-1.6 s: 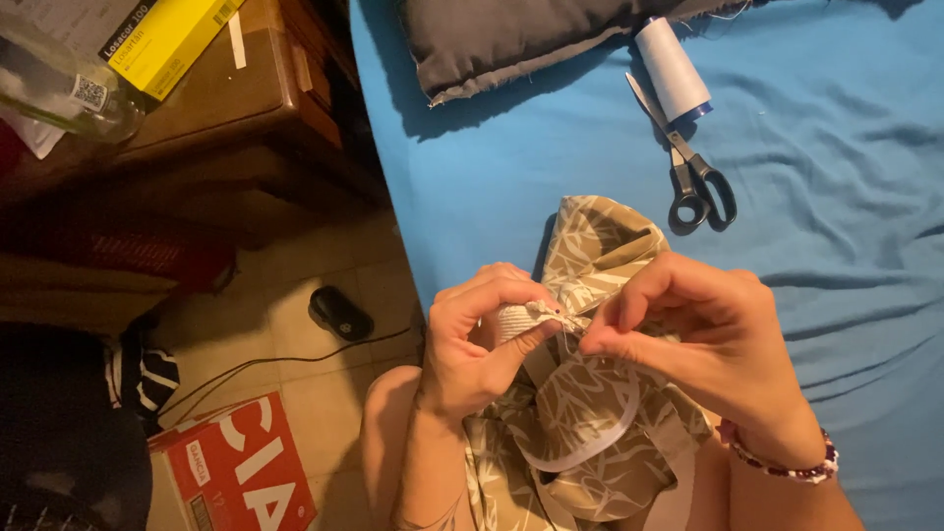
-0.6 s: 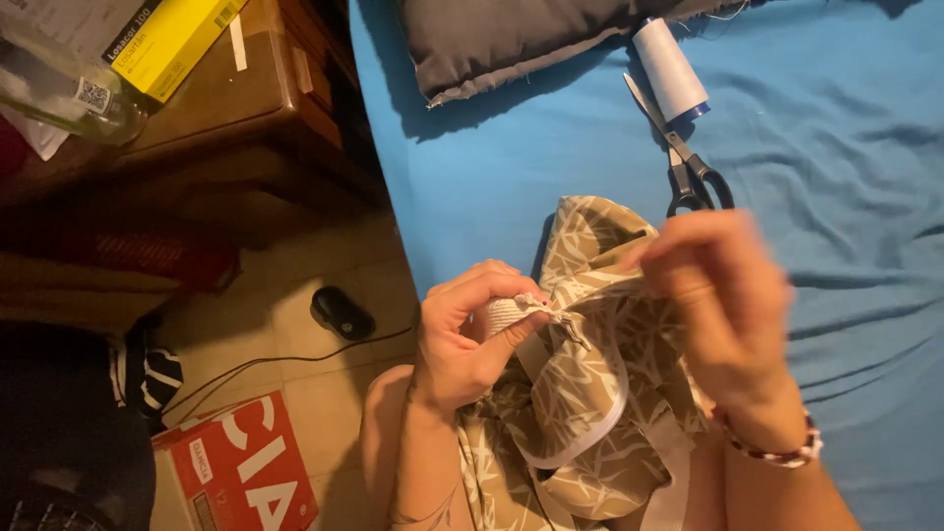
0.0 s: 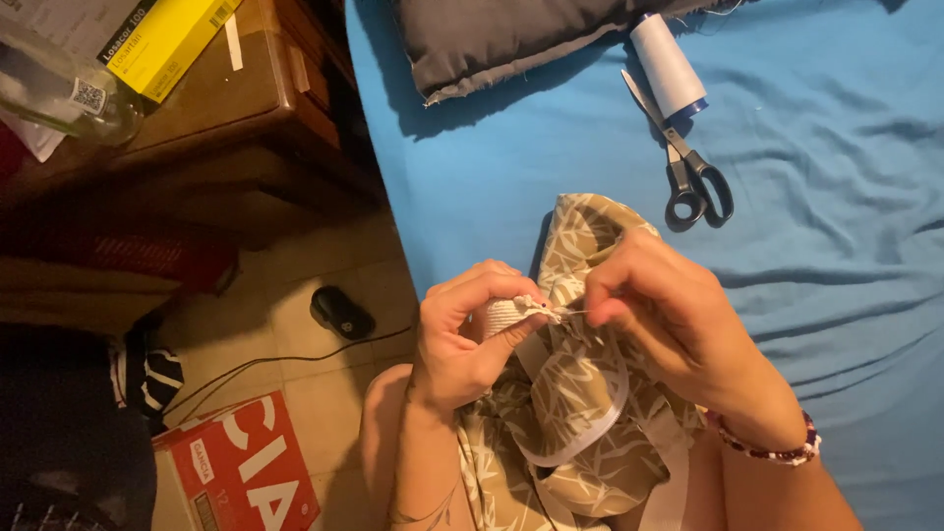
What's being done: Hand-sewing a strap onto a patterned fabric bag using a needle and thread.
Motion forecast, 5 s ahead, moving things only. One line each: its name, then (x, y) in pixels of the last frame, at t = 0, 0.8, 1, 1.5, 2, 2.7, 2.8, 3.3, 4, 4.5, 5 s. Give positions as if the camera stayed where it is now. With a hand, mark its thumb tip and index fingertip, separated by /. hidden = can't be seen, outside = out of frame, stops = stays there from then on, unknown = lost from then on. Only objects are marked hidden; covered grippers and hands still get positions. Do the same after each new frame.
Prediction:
sewing needle with white thread: (575, 313) (616, 305) (613, 303) (640, 244) (575, 317) (577, 313) (578, 311) (605, 289) (576, 311) stops
left hand: (548, 314)/(538, 308) (539, 317)/(556, 324) (534, 316)/(548, 328) (558, 352)/(565, 332) (513, 356)/(556, 337) (563, 336)/(556, 320) (559, 335)/(557, 321) (524, 358)/(580, 337) (512, 357)/(556, 336) stops
right hand: (601, 304)/(598, 321) (631, 281)/(634, 296) (628, 279)/(630, 283) (693, 241)/(647, 234) (613, 311)/(572, 314) (602, 284)/(577, 306) (610, 279)/(579, 304) (628, 259)/(616, 276) (616, 287)/(574, 322) (606, 290)/(570, 321) (603, 286)/(574, 321)

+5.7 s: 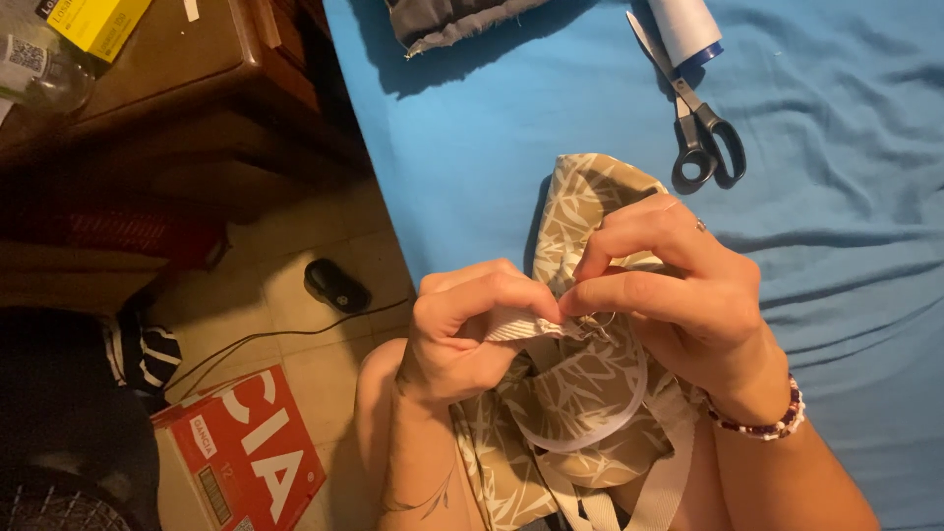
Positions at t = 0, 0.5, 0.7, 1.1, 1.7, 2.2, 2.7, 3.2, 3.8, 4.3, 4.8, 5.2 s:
sewing needle with white thread: (568, 291) (564, 299) (565, 301) (559, 314) (544, 335) (552, 342) (611, 335) (560, 313) (571, 309) (645, 248) (601, 270) (570, 286)
left hand: (507, 331)/(549, 320) (515, 326)/(549, 323) (517, 329)/(548, 327) (548, 325)/(549, 325) (545, 317)/(541, 314) (550, 307)/(535, 302) (535, 278)/(524, 276) (536, 283)/(523, 279) (539, 289)/(528, 284) (569, 324)/(568, 287) (556, 302)/(553, 287) (550, 297)/(547, 284)
right hand: (591, 272)/(567, 303) (596, 270)/(570, 312) (595, 274)/(569, 310) (604, 267)/(568, 309) (572, 304)/(563, 293) (573, 338)/(564, 318) (647, 329)/(659, 334) (584, 325)/(653, 304) (587, 325)/(657, 296) (681, 226)/(672, 236) (841, 234)/(793, 219) (582, 294)/(587, 296)

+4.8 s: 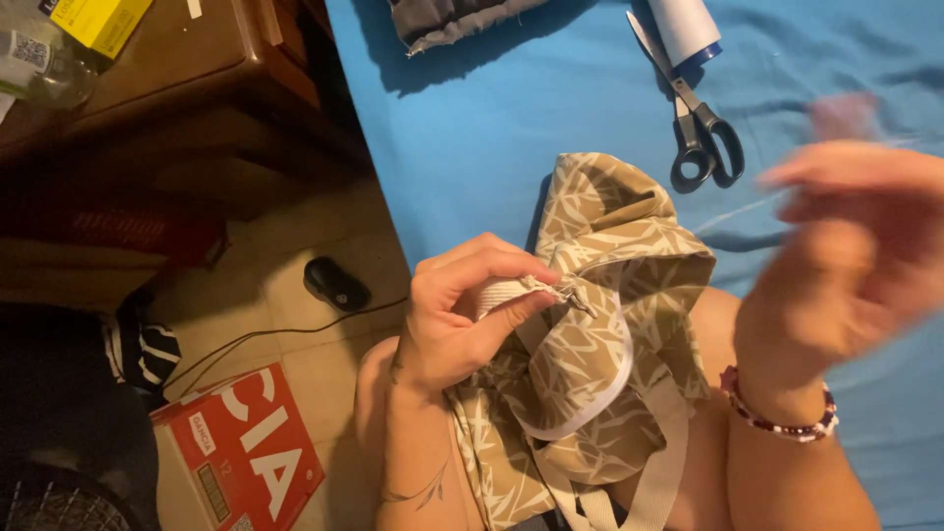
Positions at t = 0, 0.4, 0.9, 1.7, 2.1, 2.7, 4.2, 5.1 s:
sewing needle with white thread: (600, 265) (569, 281) (608, 265) (640, 199) (664, 197) (597, 229) (558, 280) (557, 287)
left hand: (555, 297)/(552, 281) (549, 292)/(546, 279) (550, 292)/(548, 278) (555, 307)/(554, 292) (554, 304)/(555, 288) (556, 305)/(551, 288) (551, 316)/(549, 313) (551, 310)/(545, 313)
right hand: (835, 230)/(788, 216) (581, 289)/(586, 291) (636, 251)/(633, 270) (672, 198)/(676, 184) (671, 219)/(666, 188) (611, 248)/(605, 207) (612, 243)/(565, 287) (608, 248)/(560, 291)

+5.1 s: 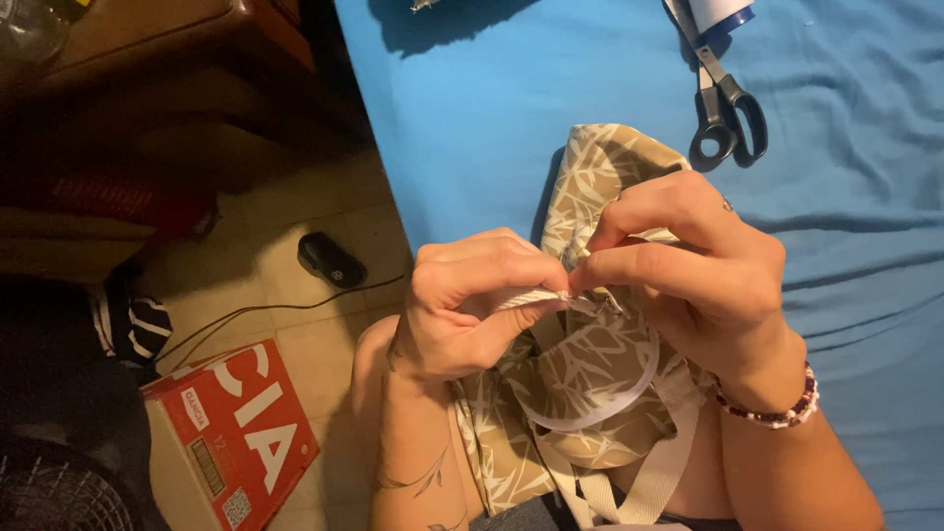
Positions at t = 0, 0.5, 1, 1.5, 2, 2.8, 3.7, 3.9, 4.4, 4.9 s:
sewing needle with white thread: (575, 270) (552, 304) (556, 274) (577, 252) (576, 257) (576, 258) hidden hidden (600, 249) (664, 228)
left hand: (567, 294)/(561, 298) (553, 279)/(550, 280) (553, 257)/(543, 251) (548, 247)/(535, 244) (552, 253)/(541, 248) (550, 254)/(539, 249) (545, 248)/(534, 247) (546, 249)/(535, 249) (545, 250)/(533, 249) (564, 260)/(558, 252)
right hand: (634, 229)/(578, 274) (604, 255)/(588, 276) (571, 275)/(562, 268) (578, 267)/(593, 242) (577, 277)/(600, 262) (578, 279)/(599, 258) outside/(884, 210) (784, 164)/(756, 158) (613, 238)/(623, 250) (687, 227)/(691, 232)

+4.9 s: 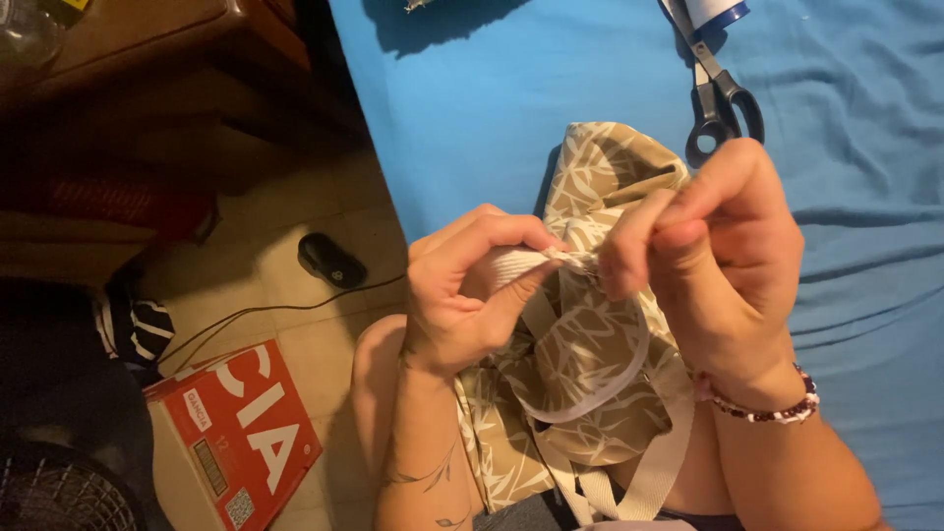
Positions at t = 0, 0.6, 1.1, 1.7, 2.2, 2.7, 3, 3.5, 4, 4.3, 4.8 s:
sewing needle with white thread: (655, 224) (627, 215) (655, 180) (607, 232) (597, 255) (590, 258) (590, 260) (585, 267) (570, 280) (560, 264) (585, 257)
left hand: (557, 258)/(551, 250) (569, 267)/(586, 257) (574, 266)/(583, 257) (573, 289)/(564, 281) (572, 288)/(566, 286) (574, 289)/(566, 285) (573, 290)/(568, 284) (577, 297)/(569, 288) (563, 283)/(560, 278) (555, 267)/(554, 262) (553, 256)/(547, 249)
right hand: (677, 223)/(682, 228) (642, 219)/(645, 234) (664, 169)/(666, 140) (662, 235)/(598, 249) (651, 246)/(589, 265) (636, 238)/(584, 267) (623, 244)/(586, 270) (635, 252)/(582, 272) (631, 264)/(591, 270) (575, 284)/(565, 278) (599, 257)/(607, 257)

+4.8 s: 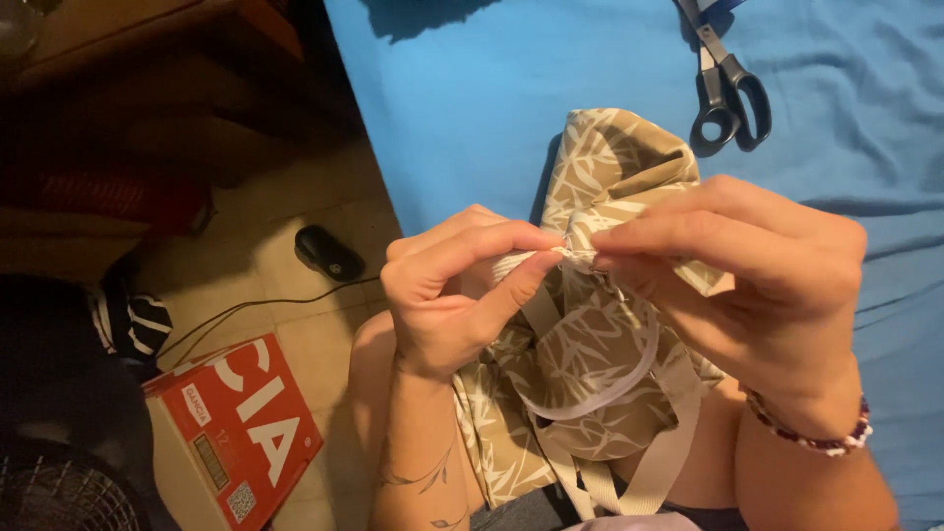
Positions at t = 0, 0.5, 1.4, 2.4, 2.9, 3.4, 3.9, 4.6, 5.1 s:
beige leaf-patterned fabric bag with strap: (593, 319) (591, 318) (593, 319) (600, 316) (596, 318) (596, 320) (601, 329) (598, 316) (612, 327)
sewing needle with white thread: (588, 252) (581, 259) (587, 255) (580, 248) (576, 244) (624, 268) (685, 212) (768, 137) hidden
left hand: (556, 251)/(549, 244) (557, 254)/(550, 243) (562, 261)/(554, 249) (554, 255)/(548, 245) (551, 256)/(549, 245) (559, 260)/(555, 249) (629, 314)/(618, 274) (589, 353)/(576, 270) (474, 401)/(521, 393)
right hand: (604, 252)/(612, 252) (594, 273)/(602, 268) (598, 253)/(603, 242) (912, 173)/(842, 151) (588, 252)/(579, 235) (644, 249)/(649, 269) (657, 240)/(637, 276) (813, 133)/(785, 105) (674, 148)/(698, 102)

